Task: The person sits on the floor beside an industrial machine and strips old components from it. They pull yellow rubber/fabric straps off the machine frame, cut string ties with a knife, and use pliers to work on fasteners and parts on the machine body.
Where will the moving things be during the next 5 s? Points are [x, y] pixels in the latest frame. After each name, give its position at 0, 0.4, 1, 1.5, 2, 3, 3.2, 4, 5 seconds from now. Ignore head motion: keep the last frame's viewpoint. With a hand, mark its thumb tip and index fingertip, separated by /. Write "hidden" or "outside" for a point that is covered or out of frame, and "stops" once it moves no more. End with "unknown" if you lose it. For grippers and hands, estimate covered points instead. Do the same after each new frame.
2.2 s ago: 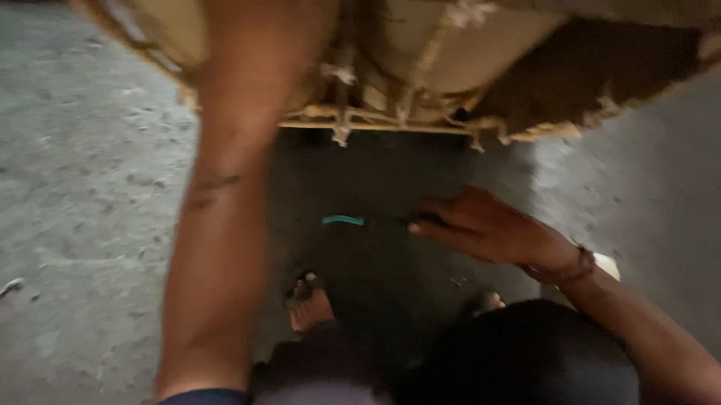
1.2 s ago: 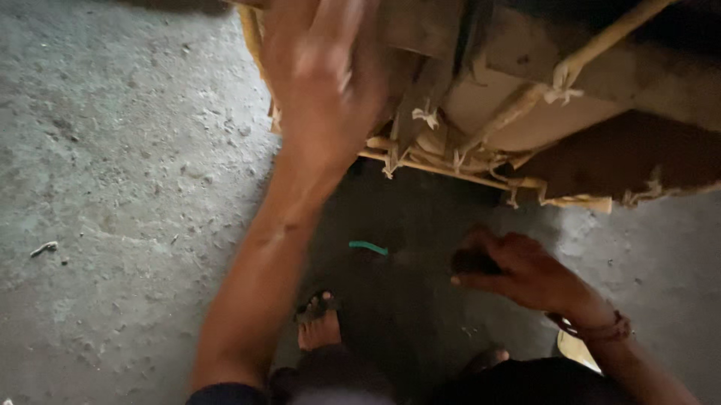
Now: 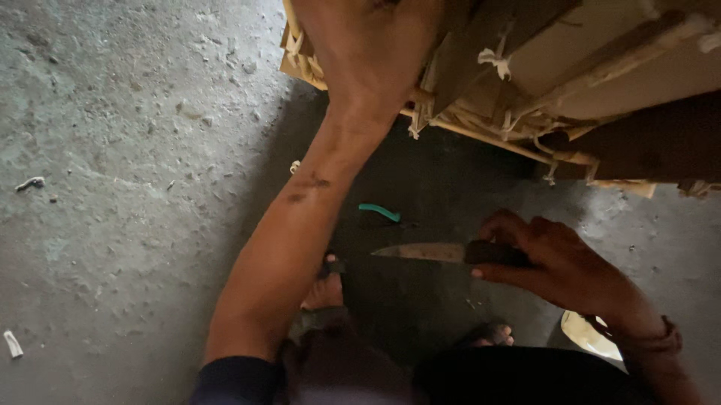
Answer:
black-handled knife: [456, 253] [458, 251] [454, 246] [454, 225] [563, 200] hidden hidden hidden hidden
right hand: [471, 272]/[482, 243] [470, 268]/[480, 239] [469, 267]/[474, 226] [476, 254]/[475, 209] [585, 229]/[614, 187] unknown

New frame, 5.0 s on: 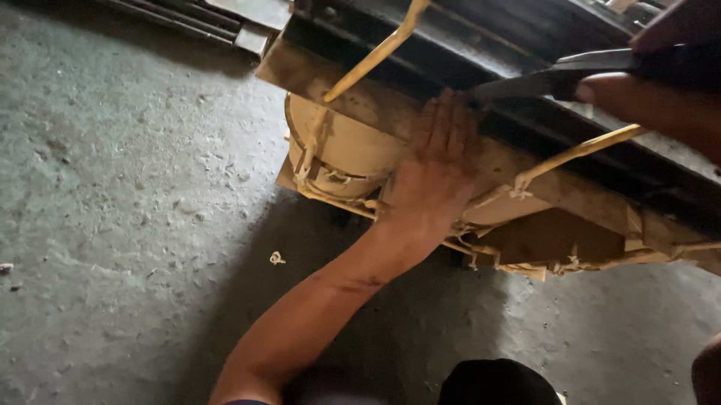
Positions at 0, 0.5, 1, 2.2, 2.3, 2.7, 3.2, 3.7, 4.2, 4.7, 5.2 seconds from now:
black-handled knife: [580, 74] [557, 89] [535, 118] [557, 101] [557, 119] [483, 119] [510, 104] [525, 152] [503, 157] [436, 284] [411, 332]
green-handled pliers: [352, 301] [352, 301] [352, 301] [352, 301] [352, 301] [352, 301] [352, 301] [352, 301] [352, 301] [352, 301] [333, 303]
left hand: [459, 167]/[468, 114] [410, 149]/[398, 134] [411, 140]/[401, 133] [418, 130]/[451, 119] [426, 130]/[449, 118] [444, 134]/[453, 117] [445, 131]/[441, 121] [444, 139]/[453, 117] [443, 142]/[441, 134] [389, 219]/[395, 207] [370, 311]/[372, 301]
right hand: [564, 75]/[601, 28] [546, 102]/[576, 57] [530, 125]/[555, 81] [552, 129]/[549, 110] [545, 113]/[533, 89] [519, 83]/[505, 66] [495, 85]/[486, 80] [550, 194]/[593, 189] [536, 184]/[553, 155] [543, 341]/[566, 304] [434, 377]/[442, 354]

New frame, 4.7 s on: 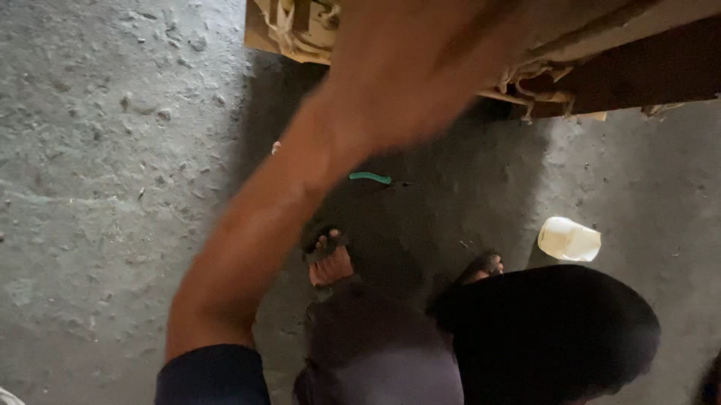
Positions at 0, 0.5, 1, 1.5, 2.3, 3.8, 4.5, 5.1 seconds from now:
black-handled knife: [510, 147] [453, 192] stops
green-handled pliers: [379, 180] [361, 178] [569, 125] outside hidden outside outside outside
left hand: [467, 72]/[482, 49] [401, 179]/[401, 168] [539, 116]/[525, 99] outside outside outside outside outside
right hand: [660, 205]/[700, 154] [470, 229]/[478, 207] [559, 181]/[556, 107] outside outside outside outside outside

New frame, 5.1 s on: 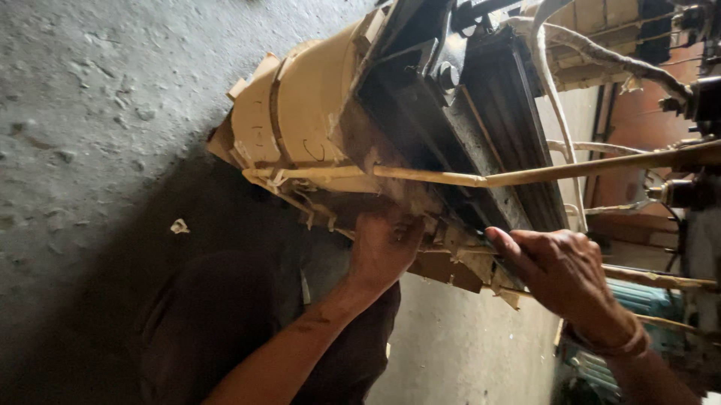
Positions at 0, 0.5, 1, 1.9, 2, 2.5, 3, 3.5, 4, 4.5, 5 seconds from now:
green-handled pliers: [484, 237] [479, 235] [480, 233] [488, 224] [479, 234] [466, 213] [448, 210] [462, 176] [429, 302] [473, 252] [474, 245]
left hand: [421, 219]/[418, 216] [423, 220]/[418, 221] [423, 223]/[415, 227] [448, 260]/[446, 238] [466, 265]/[475, 228] [460, 227]/[464, 209] [446, 222]/[461, 200] [437, 195]/[456, 182] [423, 304]/[439, 302] [400, 230]/[399, 217] [400, 206]/[398, 185]
right hand: [495, 237]/[505, 248] [485, 241]/[521, 268] [487, 230]/[514, 263] [482, 218]/[499, 211] [491, 210]/[492, 190] [621, 256]/[620, 236] [512, 209]/[509, 197] [432, 207]/[461, 206] [448, 297]/[408, 278] [475, 258]/[476, 243] [470, 248]/[475, 233]

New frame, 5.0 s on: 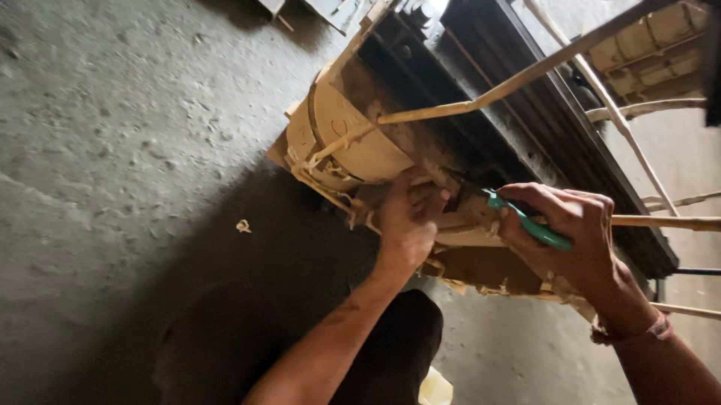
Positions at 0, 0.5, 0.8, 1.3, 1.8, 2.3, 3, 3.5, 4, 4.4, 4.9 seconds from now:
green-handled pliers: [505, 207] [518, 228] [545, 224] [562, 262] [540, 249] [560, 259] [553, 211] [548, 216] [529, 206] [523, 216] [556, 251]
left hand: [434, 192]/[430, 171] [454, 195]/[451, 186] [459, 211]/[456, 210] [463, 215]/[461, 215] [465, 223]/[465, 225] [463, 214]/[461, 218] [476, 221]/[475, 218] [474, 212]/[467, 202] [472, 216]/[467, 216] [471, 217]/[465, 212] [470, 219]/[466, 220]
right hand: [500, 210]/[504, 193] [514, 227]/[494, 199] [545, 226]/[525, 207] [558, 264]/[544, 247] [546, 254]/[530, 227] [570, 251]/[561, 245] [566, 234]/[585, 200] [574, 252]/[555, 199] [538, 210]/[552, 202] [542, 245]/[529, 209] [566, 257]/[561, 235]

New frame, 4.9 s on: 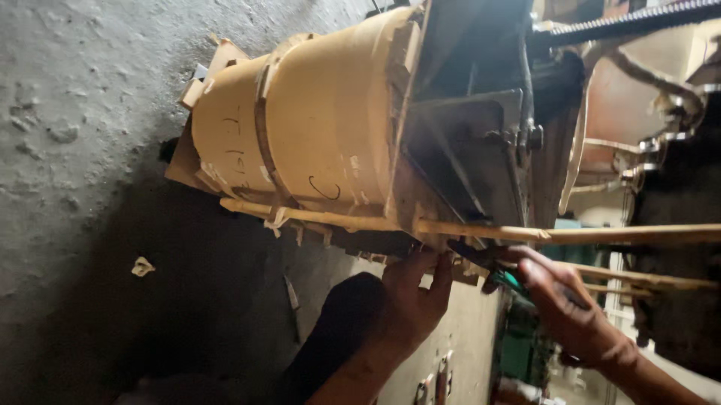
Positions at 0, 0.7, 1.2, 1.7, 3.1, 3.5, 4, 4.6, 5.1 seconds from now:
green-handled pliers: [507, 273] [509, 263] [511, 245] [429, 269] hidden hidden hidden hidden hidden
left hand: [449, 259]/[445, 259] [450, 252]/[446, 257] [437, 250]/[431, 236] [453, 308]/[449, 263] [450, 235]/[476, 240] [407, 215]/[396, 212] [426, 211]/[434, 201] [382, 203]/[398, 197] [406, 191]/[426, 183]
right hand: [519, 284]/[508, 254] [517, 281]/[508, 249] [536, 240]/[517, 223] [403, 303]/[430, 280] [366, 208]/[354, 184] [360, 231]/[353, 211] [355, 214]/[356, 211] [336, 207]/[323, 219] [341, 205]/[321, 214]

